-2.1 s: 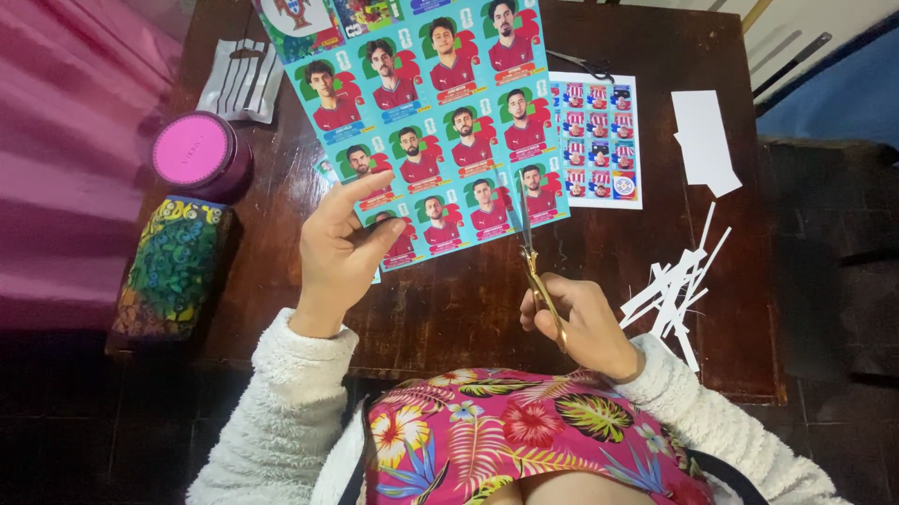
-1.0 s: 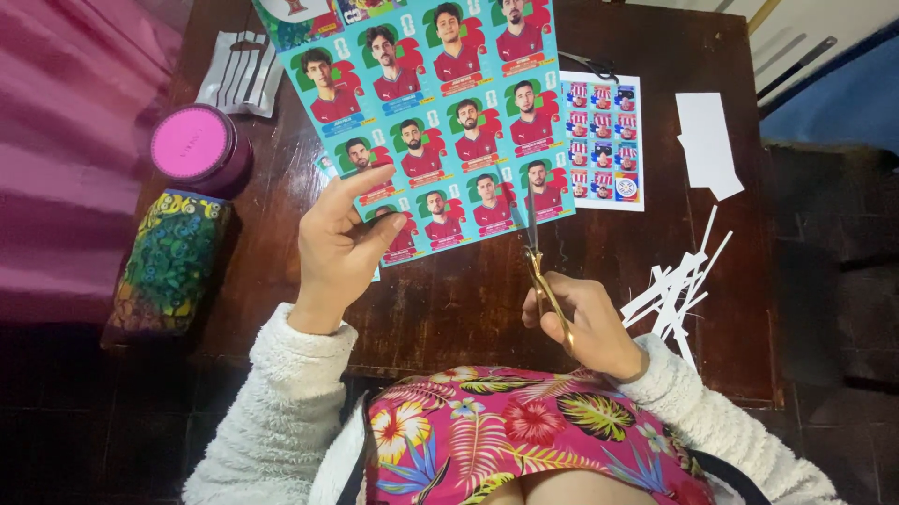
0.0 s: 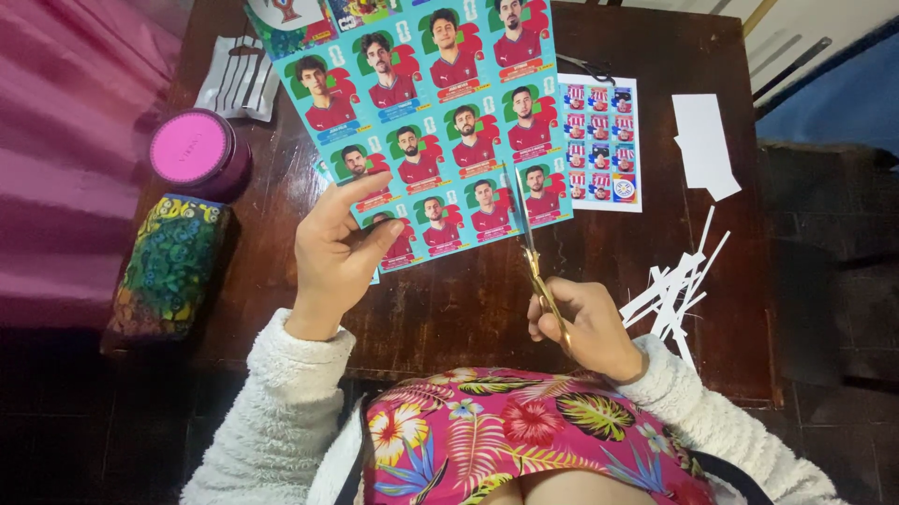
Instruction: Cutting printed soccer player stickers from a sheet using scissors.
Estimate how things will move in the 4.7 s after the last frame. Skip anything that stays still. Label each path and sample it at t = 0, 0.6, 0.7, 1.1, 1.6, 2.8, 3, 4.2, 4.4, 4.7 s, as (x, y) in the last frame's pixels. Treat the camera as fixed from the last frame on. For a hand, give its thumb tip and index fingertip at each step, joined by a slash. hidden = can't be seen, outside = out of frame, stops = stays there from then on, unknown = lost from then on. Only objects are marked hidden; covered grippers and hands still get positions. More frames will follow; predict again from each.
gold-handled scissors: (537, 269) (532, 270) (531, 268) (526, 261) (520, 262) (520, 269) (519, 269) (523, 257) (525, 258) (535, 259)
teal Portugal sticker sheet: (427, 109) (421, 111) (420, 110) (422, 108) (413, 124) (430, 141) (429, 141) (452, 185) (454, 185) (469, 202)
left hand: (398, 226)/(385, 180) (395, 228)/(382, 183) (397, 228)/(382, 181) (394, 233)/(382, 186) (380, 243)/(369, 200) (402, 260)/(394, 218) (402, 261)/(394, 218) (419, 287)/(416, 246) (420, 286)/(417, 247) (426, 302)/(426, 261)
right hand: (540, 324)/(536, 319) (528, 318)/(537, 322) (527, 317)/(536, 322) (523, 310)/(533, 315) (542, 307)/(532, 319) (507, 301)/(526, 309) (507, 301)/(526, 309) (510, 295)/(526, 304) (510, 295)/(525, 304) (518, 292)/(531, 296)

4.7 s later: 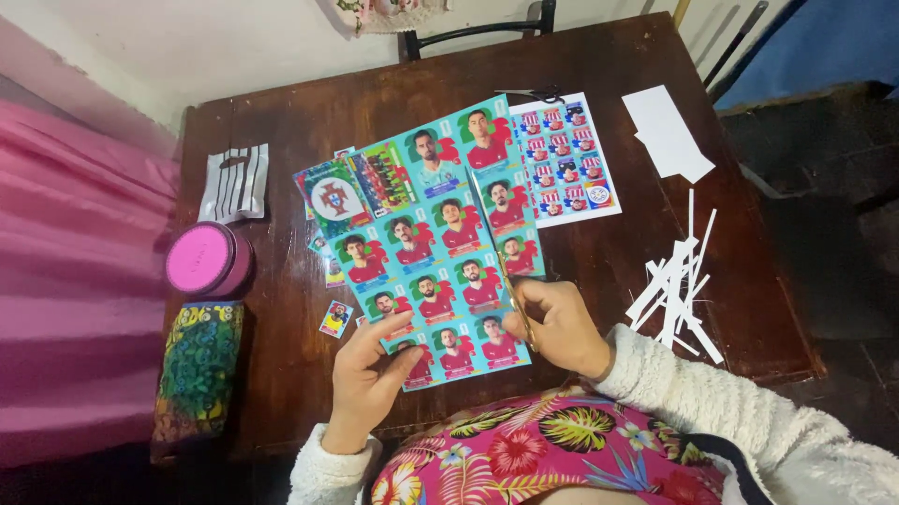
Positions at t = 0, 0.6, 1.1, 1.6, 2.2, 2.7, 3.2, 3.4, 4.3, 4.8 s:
gold-handled scissors: (511, 286) (510, 286) (511, 278) (516, 275) (498, 280) (497, 279) (503, 249) (519, 272) (525, 312) (526, 315)
teal Portugal sticker sheet: (435, 250) (434, 251) (439, 260) (449, 278) (444, 280) (448, 288) (393, 247) (337, 189) (401, 156) (409, 162)
left hand: (418, 353)/(409, 315) (418, 353)/(408, 314) (420, 361)/(413, 324) (424, 374)/(416, 335) (431, 353)/(426, 323) (437, 355)/(432, 326) (401, 317)/(388, 286) (366, 272)/(346, 237) (425, 271)/(400, 226) (429, 277)/(406, 232)
right hand: (502, 323)/(517, 322) (499, 322)/(516, 319) (503, 314)/(519, 314) (504, 309)/(517, 306) (486, 285)/(498, 300) (486, 288)/(499, 302) (502, 281)/(515, 294) (519, 310)/(531, 316) (544, 371)/(542, 358) (546, 375)/(543, 359)

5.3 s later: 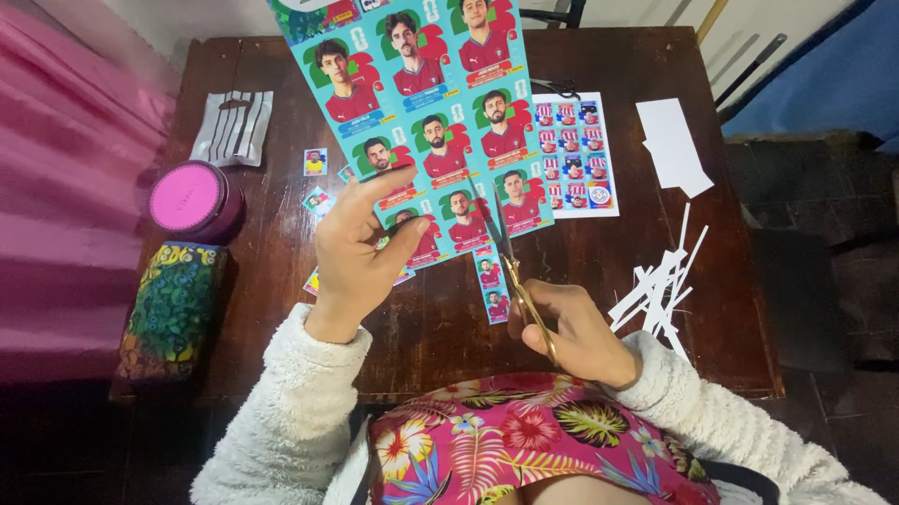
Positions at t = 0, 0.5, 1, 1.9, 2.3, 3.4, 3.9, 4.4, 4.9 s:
teal Portugal sticker sheet: (423, 101) (419, 98) (415, 103) (458, 155) (464, 163) (448, 196) (473, 228) (473, 229) (466, 230)
left hand: (424, 223)/(410, 173) (424, 223)/(407, 173) (423, 227)/(406, 178) (440, 271)/(434, 223) (450, 275)/(443, 228) (419, 250)/(403, 201) (440, 277)/(427, 230) (439, 276)/(428, 229) (434, 282)/(422, 233)
right hand: (526, 336)/(524, 328) (516, 336)/(528, 334) (511, 334)/(528, 336) (519, 334)/(519, 322) (510, 333)/(526, 331) (505, 345)/(529, 335) (508, 337)/(531, 328) (506, 335)/(528, 332) (501, 338)/(525, 335)

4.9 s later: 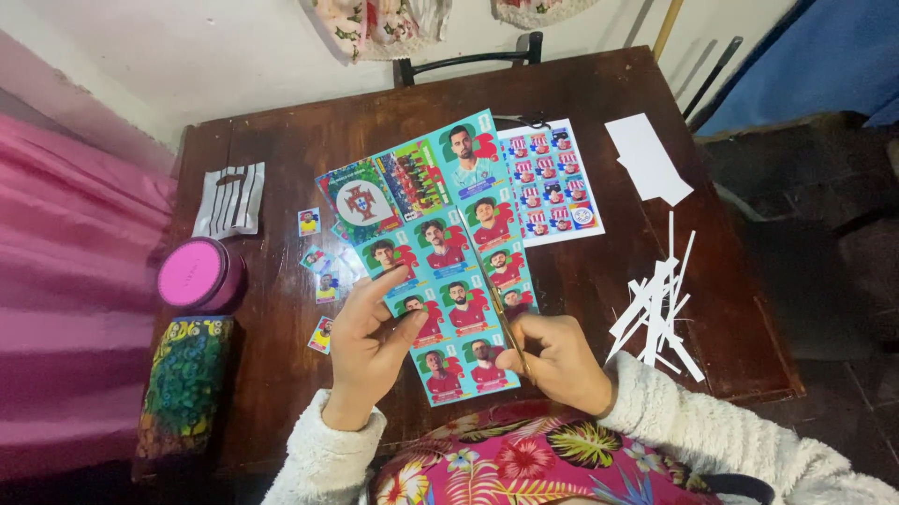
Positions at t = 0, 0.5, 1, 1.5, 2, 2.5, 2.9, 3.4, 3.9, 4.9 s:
gold-handled scissors: (501, 311) (512, 299) (517, 298) (516, 299) (516, 295) (509, 293) (494, 284) (497, 286) (523, 336) (508, 330)
teal Portugal sticker sheet: (447, 264) (464, 291) (465, 299) (463, 300) (458, 299) (457, 304) (459, 302) (460, 296) (366, 187) (418, 170)
left hand: (423, 317)/(405, 273) (442, 333)/(430, 286) (447, 340)/(436, 292) (448, 340)/(436, 291) (448, 338)/(436, 290) (449, 340)/(437, 294) (453, 321)/(443, 290) (468, 359)/(460, 331) (410, 271)/(383, 227) (454, 278)/(426, 227)
right hand: (496, 363)/(521, 356) (510, 350)/(510, 332) (512, 347)/(527, 329) (507, 341)/(513, 329) (502, 337)/(512, 326) (495, 324)/(509, 322) (483, 300)/(499, 312) (486, 296)/(499, 311) (530, 374)/(536, 366) (521, 388)/(529, 364)

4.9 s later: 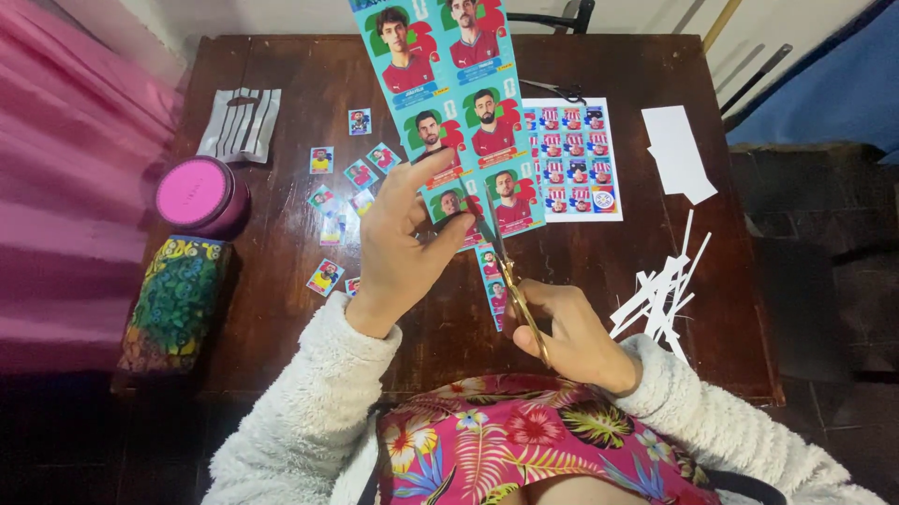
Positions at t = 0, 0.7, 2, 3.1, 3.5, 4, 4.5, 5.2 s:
teal Portugal sticker sheet: (452, 93) (450, 93) (455, 133) (472, 157) (481, 165) (499, 196) (499, 195) (501, 222)
left hand: (468, 216)/(450, 155) (471, 218)/(451, 155) (435, 203)/(415, 148) (459, 229)/(442, 172) (464, 238)/(449, 182) (482, 267)/(473, 215) (484, 267)/(473, 213) (465, 230)/(456, 179)
right hand: (516, 335)/(523, 319) (509, 339)/(526, 335) (526, 354)/(527, 354) (508, 335)/(526, 340) (507, 335)/(528, 333) (519, 333)/(532, 325) (510, 329)/(527, 325) (516, 335)/(530, 326)

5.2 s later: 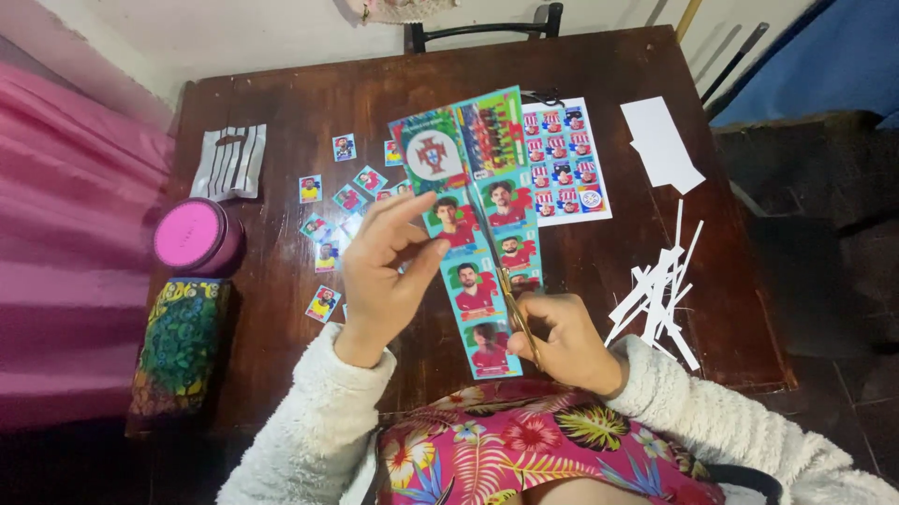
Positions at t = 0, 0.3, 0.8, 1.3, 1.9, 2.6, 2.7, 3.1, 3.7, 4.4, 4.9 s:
gold-handled scissors: (507, 288) (519, 288) (521, 287) (522, 286) (520, 286) (526, 286) (526, 287) (523, 285) (506, 294) (489, 266) (476, 246)
teal Portugal sticker sheet: (475, 236) (489, 270) (487, 276) (487, 275) (485, 274) (496, 289) (496, 289) (492, 289) (477, 307) (434, 305) (400, 303)
left hand: (442, 247)/(426, 200) (464, 265)/(453, 222) (467, 269)/(458, 226) (465, 270)/(456, 226) (464, 270)/(454, 227) (475, 282)/(468, 238) (475, 281)/(468, 238) (475, 279)/(466, 238) (462, 296)/(456, 270) (461, 304)/(469, 292) (428, 329)/(437, 316)
right hand: (505, 345)/(520, 333) (519, 336)/(512, 318) (518, 337)/(520, 321) (513, 336)/(520, 325) (506, 332)/(518, 325) (512, 330)/(517, 317) (513, 329)/(516, 316) (509, 322)/(525, 320) (498, 300)/(501, 310) unknown

